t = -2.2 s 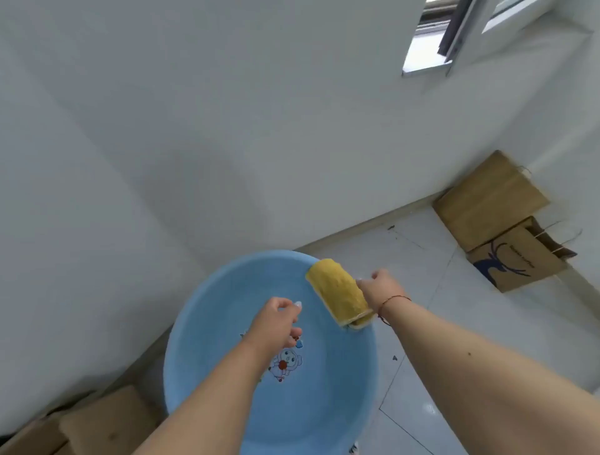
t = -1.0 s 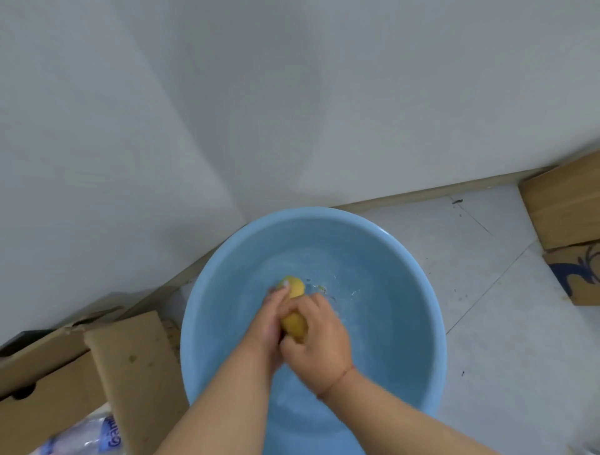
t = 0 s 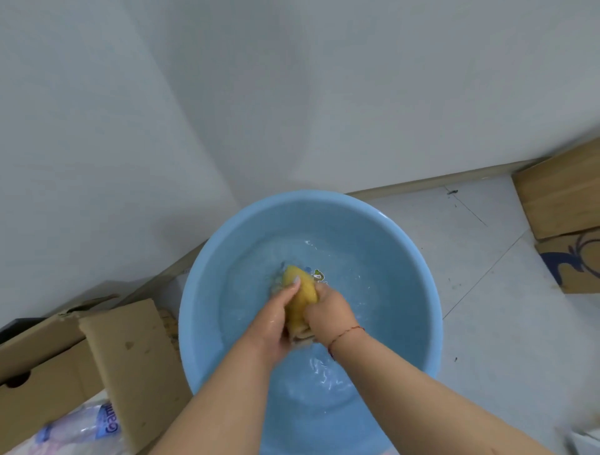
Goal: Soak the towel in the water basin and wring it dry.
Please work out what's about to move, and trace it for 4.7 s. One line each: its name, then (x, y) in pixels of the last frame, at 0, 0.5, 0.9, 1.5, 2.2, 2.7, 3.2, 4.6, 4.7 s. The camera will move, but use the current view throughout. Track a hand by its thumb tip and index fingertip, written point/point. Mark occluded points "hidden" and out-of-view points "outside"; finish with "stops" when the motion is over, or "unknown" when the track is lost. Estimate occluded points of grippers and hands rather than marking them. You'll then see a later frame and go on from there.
yellow towel: (301, 302) (318, 275) (320, 294) (309, 292) (313, 298) (313, 304) (331, 323) (311, 284) (317, 281)
left hand: (305, 282)/(319, 291) (290, 233)/(337, 257) (325, 245)/(318, 232) (301, 246)/(305, 261) (322, 235)/(298, 252) (276, 212)/(303, 238) (355, 238)/(314, 255) (287, 271)/(288, 238) (291, 278)/(295, 232)
right hand: (308, 310)/(298, 301) (285, 301)/(301, 277) (298, 315)/(294, 326) (313, 323)/(318, 289) (292, 339)/(308, 338) (294, 300)/(294, 332) (298, 385)/(326, 363) (328, 281)/(331, 279) (334, 274)/(335, 271)

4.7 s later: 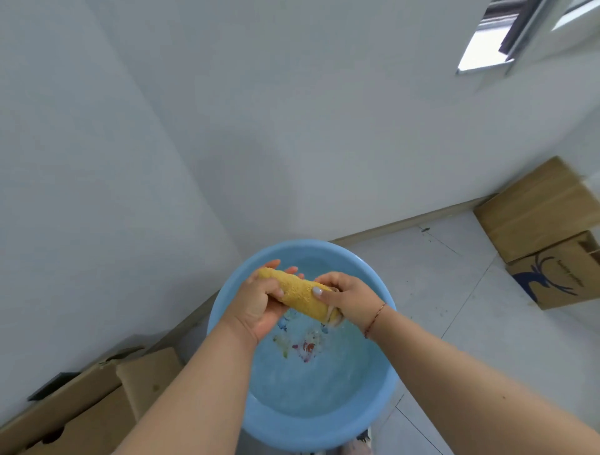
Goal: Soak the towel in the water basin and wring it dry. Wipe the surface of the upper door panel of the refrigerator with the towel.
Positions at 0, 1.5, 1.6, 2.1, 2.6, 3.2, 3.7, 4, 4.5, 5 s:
yellow towel: (300, 295) outside hidden hidden hidden hidden hidden hidden hidden hidden
left hand: (283, 294)/(284, 265) outside unknown

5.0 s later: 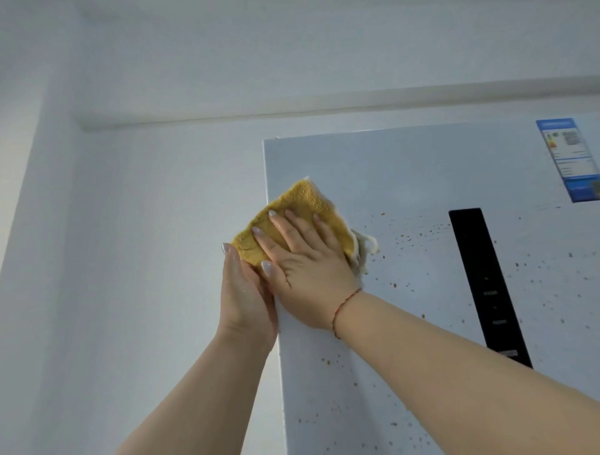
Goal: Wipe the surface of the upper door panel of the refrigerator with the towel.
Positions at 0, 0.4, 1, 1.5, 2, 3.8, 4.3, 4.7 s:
yellow towel: (298, 230) (363, 219) (413, 270) (342, 331) (515, 345) outside (323, 387) outside
left hand: (232, 240)/(279, 229) (244, 243)/(282, 235) (239, 245)/(286, 239) (241, 259)/(282, 250) (286, 287)/(267, 264) (273, 298)/(317, 291) (242, 293)/(272, 278) (242, 343)/(250, 322)
right hand: (264, 255)/(254, 222) (331, 238)/(333, 189) (369, 268)/(398, 224) (316, 375)/(296, 324) (470, 335)/(498, 295) outside (280, 435)/(278, 377) outside

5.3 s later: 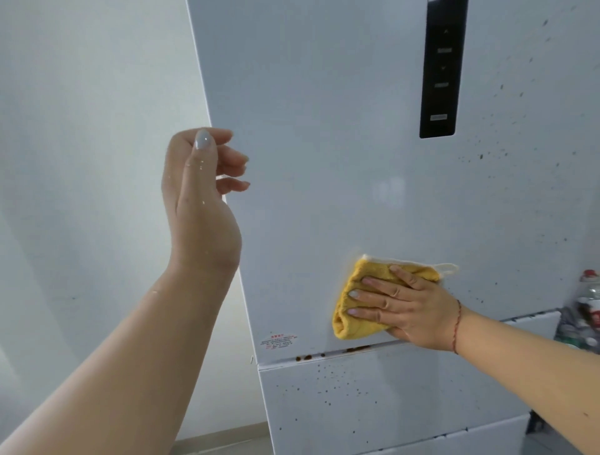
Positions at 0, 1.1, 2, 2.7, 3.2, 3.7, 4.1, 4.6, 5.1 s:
yellow towel: (382, 294) (374, 314) (455, 246) (440, 206) (520, 140) (401, 141) (449, 57) outside outside
left hand: (204, 144)/(232, 142) (321, 181)/(334, 169) (461, 152)/(426, 125) (420, 151)/(399, 166) (503, 45)/(493, 89) outside outside outside outside
right hand: (376, 308)/(349, 296) (372, 330)/(343, 320) (468, 223)/(435, 198) (474, 161)/(428, 160) (584, 114)/(569, 75) (364, 118)/(390, 70) (403, 19)/(426, 9) outside outside

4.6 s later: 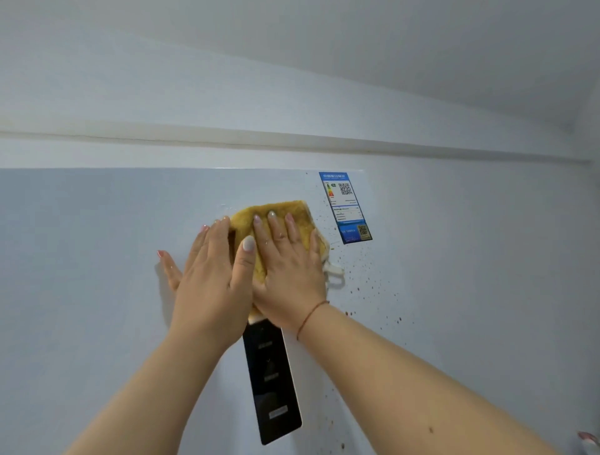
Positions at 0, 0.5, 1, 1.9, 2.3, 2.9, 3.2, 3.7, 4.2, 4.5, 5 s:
yellow towel: (278, 251) (365, 206) (307, 327) (343, 406) outside outside outside outside outside outside outside
left hand: (247, 241)/(225, 213) (276, 257)/(256, 229) (267, 251)/(248, 227) (290, 339)/(279, 305) (304, 376)/(287, 337) (312, 396)/(290, 364) (317, 413)/(295, 379) (332, 420)/(310, 391) outside/(296, 425) outside outside
right hand: (240, 260)/(257, 212) (344, 207)/(365, 186) (290, 361)/(287, 302) (302, 423)/(331, 357) outside outside/(458, 422) outside outside outside outside outside

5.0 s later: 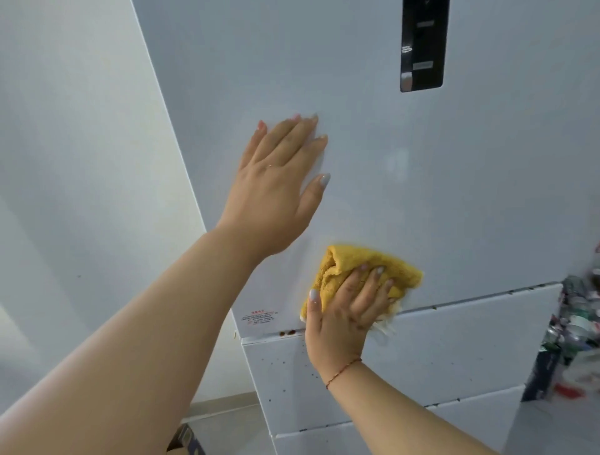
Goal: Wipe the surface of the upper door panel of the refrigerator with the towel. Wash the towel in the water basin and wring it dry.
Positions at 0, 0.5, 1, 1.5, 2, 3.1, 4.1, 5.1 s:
yellow towel: (359, 284) (262, 293) (291, 310) (395, 286) (283, 252) (159, 386) hidden hidden
left hand: (322, 168)/(318, 135) (274, 186)/(278, 162) (266, 189)/(277, 161) (253, 199)/(265, 168) (203, 201)/(209, 170) (103, 315)/(120, 315) unknown
right hand: (319, 284)/(362, 264) (232, 321)/(237, 281) (297, 320)/(266, 314) (388, 300)/(374, 275) (271, 274)/(252, 248) (177, 357)/(147, 359) unknown

